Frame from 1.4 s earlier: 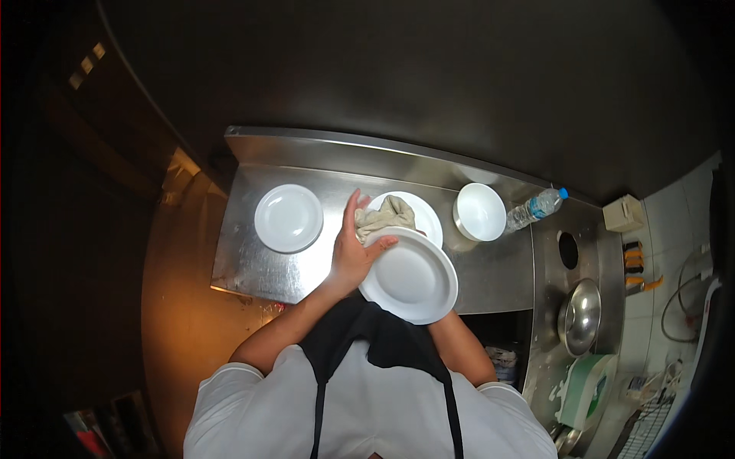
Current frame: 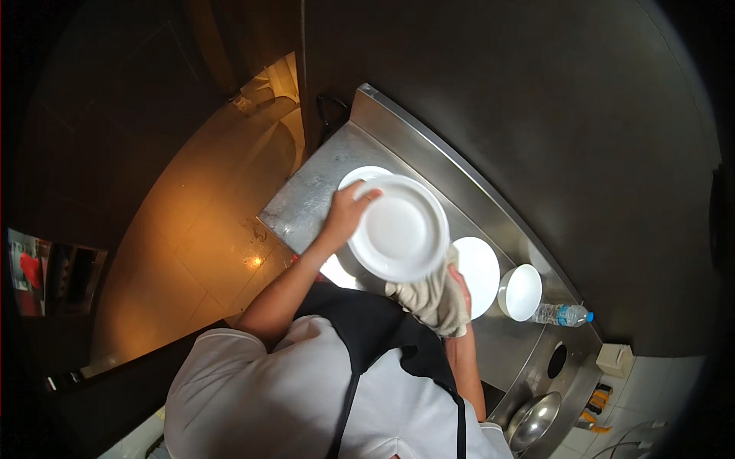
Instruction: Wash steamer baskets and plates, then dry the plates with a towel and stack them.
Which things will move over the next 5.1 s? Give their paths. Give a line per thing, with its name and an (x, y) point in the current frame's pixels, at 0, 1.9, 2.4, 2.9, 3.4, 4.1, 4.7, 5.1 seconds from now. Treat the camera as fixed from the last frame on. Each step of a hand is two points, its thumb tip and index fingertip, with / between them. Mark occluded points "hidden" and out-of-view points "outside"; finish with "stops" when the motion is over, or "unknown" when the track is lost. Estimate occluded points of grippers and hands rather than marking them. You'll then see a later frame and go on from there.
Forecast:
beige towel: (434, 298) (478, 262) (483, 292) (461, 290) (482, 298) (516, 284) (394, 305) (491, 319)
white plate: (397, 227) (373, 199) stops
white plate: (471, 275) (471, 275) (471, 275) (471, 275) (484, 280) (477, 326) (459, 300) (448, 280)
left hand: (382, 187)/(381, 187) (441, 247)/(448, 231) (445, 237)/(454, 232) (450, 238)/(455, 232) (459, 255)/(465, 243) (459, 280)/(466, 263) (448, 251)/(445, 237) (435, 232)/(427, 228)
right hand: (453, 264)/(434, 255) (460, 272)/(472, 251) (464, 314)/(477, 294) (434, 311)/(445, 285) (467, 312)/(486, 299) (525, 306)/(512, 283) (454, 289)/(441, 276) (505, 318)/(494, 288)

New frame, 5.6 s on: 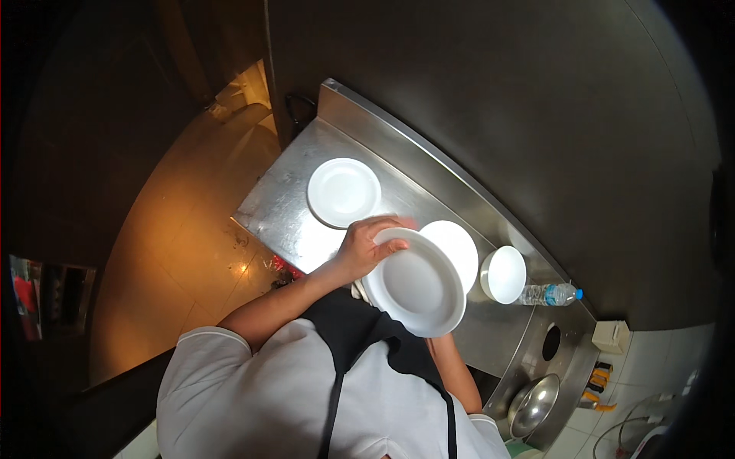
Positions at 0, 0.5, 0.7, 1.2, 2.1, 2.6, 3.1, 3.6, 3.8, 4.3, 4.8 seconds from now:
beige towel: (359, 291) (459, 262) (411, 212) (408, 284) (455, 246) (436, 288) (431, 271) (455, 254) (435, 276) (448, 284) (491, 301)
white plate: (413, 281) (388, 262) (398, 271) (340, 198) (343, 189) (357, 194) stops
white plate: (452, 250) (452, 250) (452, 250) (452, 250) (452, 250) (452, 250) (452, 250) (452, 250) (452, 250) (469, 272) (481, 292)
left hand: (411, 245)/(407, 219) (389, 223)/(383, 218) (401, 227)/(390, 182) (319, 169)/(316, 171) (320, 169)/(308, 169) (424, 228)/(428, 216) (419, 205)/(436, 216) (428, 206)/(438, 215) (430, 217)/(435, 214) (429, 228)/(426, 219) (440, 238)/(438, 225)
right hand: (427, 271)/(405, 264) (473, 262)/(447, 242) (420, 248)/(401, 245) (431, 266)/(411, 259) (427, 257)/(453, 235) (431, 311)/(440, 281) (407, 291)/(417, 259) (426, 255)/(440, 230) (406, 300)/(415, 275) (434, 308)/(449, 292) (489, 308)/(505, 292)

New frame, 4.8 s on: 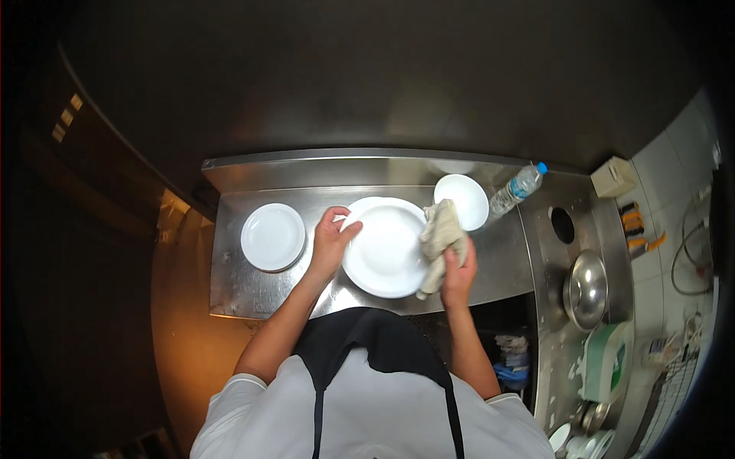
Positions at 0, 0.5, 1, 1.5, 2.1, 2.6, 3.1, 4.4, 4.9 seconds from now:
beige towel: (442, 241) (350, 230) (406, 255) (316, 306) (403, 253) (403, 211) (507, 253) (396, 214) (393, 250)
white plate: (387, 249) (377, 279) (331, 259) (341, 275) (268, 245) (274, 236) stops
left hand: (359, 221)/(350, 211) (352, 242)/(318, 200) (306, 226)/(307, 229) (318, 246)/(314, 230) (239, 238)/(238, 239) (244, 232)/(240, 236) (261, 232)/(252, 225) (343, 222)/(349, 210) (354, 223)/(351, 207)
right hand: (444, 249)/(450, 224) (384, 261)/(365, 257) (407, 250)/(396, 230) (350, 259)/(337, 262) (409, 247)/(406, 235) (405, 213)/(404, 202) (517, 233)/(526, 229) (395, 240)/(381, 217) (398, 269)/(388, 246)

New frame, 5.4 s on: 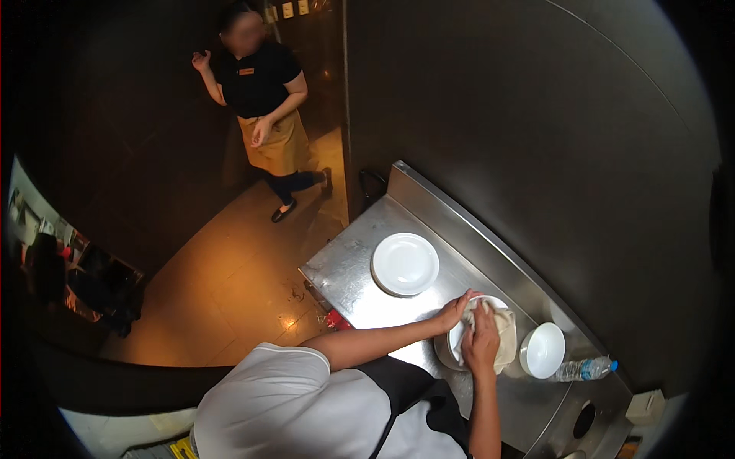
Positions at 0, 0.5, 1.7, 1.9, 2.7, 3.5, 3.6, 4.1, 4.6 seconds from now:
beige towel: (494, 335) (499, 352) (495, 302) hidden hidden (491, 325) (491, 322) (482, 354) (472, 348)
white plate: (478, 329) (481, 334) (484, 362) (479, 365) (466, 370) (387, 260) (393, 260) (406, 262) (407, 261)
left hand: (472, 287)/(484, 291) (475, 305)/(478, 290) (484, 334)/(464, 287) (476, 332)/(470, 300) (459, 334)/(449, 292) (367, 239)/(360, 238) (374, 238)/(365, 237) (387, 245)/(378, 233) (463, 303)/(468, 292)
right hand: (471, 326)/(479, 303) (491, 359)/(501, 341) (496, 343)/(491, 327) (488, 359)/(479, 343) (476, 350)/(452, 342) (477, 336)/(507, 319) (470, 331)/(502, 311) (474, 367)/(491, 348) (448, 357)/(463, 335)

